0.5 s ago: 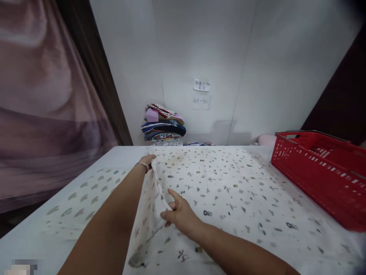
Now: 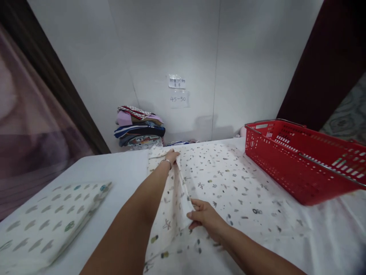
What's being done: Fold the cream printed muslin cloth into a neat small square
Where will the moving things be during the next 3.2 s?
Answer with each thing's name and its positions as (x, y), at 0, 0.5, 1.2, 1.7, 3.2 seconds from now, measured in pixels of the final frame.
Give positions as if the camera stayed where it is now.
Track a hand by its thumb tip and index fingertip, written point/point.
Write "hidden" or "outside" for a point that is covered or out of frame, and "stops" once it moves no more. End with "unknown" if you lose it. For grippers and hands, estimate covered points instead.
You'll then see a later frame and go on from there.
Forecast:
cream printed muslin cloth: (214, 195) (225, 189) (211, 188) (213, 189) (230, 195)
right hand: (187, 216)/(182, 206) (241, 216)/(237, 212) (241, 219)/(242, 215) (242, 217)/(245, 216) unknown

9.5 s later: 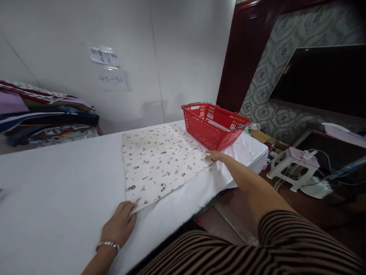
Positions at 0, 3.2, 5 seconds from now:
cream printed muslin cloth: (162, 158) (144, 174) (146, 177)
left hand: (133, 210)/(136, 206) (116, 212)/(114, 206) (185, 215)/(189, 208)
right hand: (205, 159)/(205, 152) (185, 199)/(182, 196) (180, 145)/(182, 147)

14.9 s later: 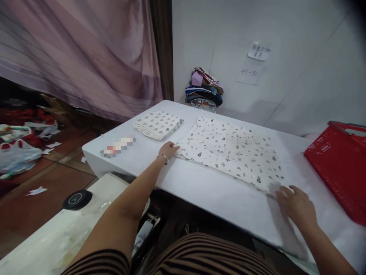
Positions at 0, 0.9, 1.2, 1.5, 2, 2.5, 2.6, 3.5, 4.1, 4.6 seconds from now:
left hand: (179, 148)/(174, 146) (188, 157)/(189, 156) (195, 157)/(195, 159) (194, 157)/(195, 159) (194, 158)/(196, 160) (197, 158)/(196, 160) (197, 158)/(197, 159) (196, 157)/(197, 158) (195, 158)/(197, 158) (196, 162)/(197, 162)
right hand: (276, 191)/(276, 189) (215, 164)/(212, 166) (215, 164)/(212, 165) (215, 165)/(211, 165) (214, 165)/(211, 165) (213, 166)/(211, 166) (212, 166)/(210, 165) (212, 164)/(209, 161) (213, 165)/(207, 164) (212, 168)/(208, 167)

